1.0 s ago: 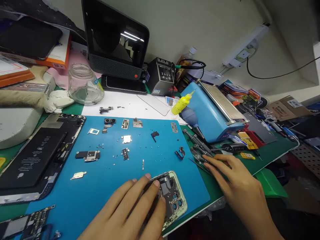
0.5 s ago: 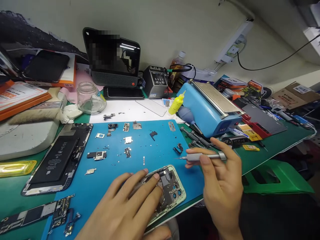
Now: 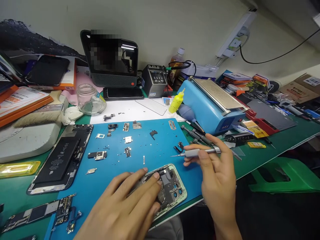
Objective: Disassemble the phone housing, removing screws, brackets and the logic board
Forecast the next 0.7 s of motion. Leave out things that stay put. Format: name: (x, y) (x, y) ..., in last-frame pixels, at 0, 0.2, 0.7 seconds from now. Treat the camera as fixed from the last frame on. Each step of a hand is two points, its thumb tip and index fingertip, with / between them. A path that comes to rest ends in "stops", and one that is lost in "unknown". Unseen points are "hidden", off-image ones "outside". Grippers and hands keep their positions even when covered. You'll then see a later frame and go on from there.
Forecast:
silver precision screwdriver: (198, 153) (185, 169) (178, 173)
opened pale green phone housing: (162, 192) (160, 192) (157, 197)
left hand: (151, 200)/(163, 183) (156, 198)/(163, 184) (154, 194)/(161, 185)
right hand: (203, 148)/(204, 135) (194, 156)/(193, 139) (183, 164)/(184, 143)

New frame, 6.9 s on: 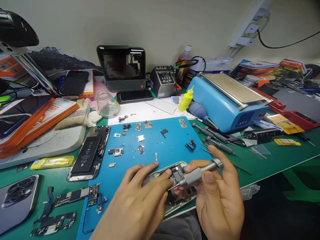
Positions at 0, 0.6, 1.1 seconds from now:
left hand: (161, 190)/(175, 178) (159, 190)/(173, 178) (155, 191)/(174, 178)

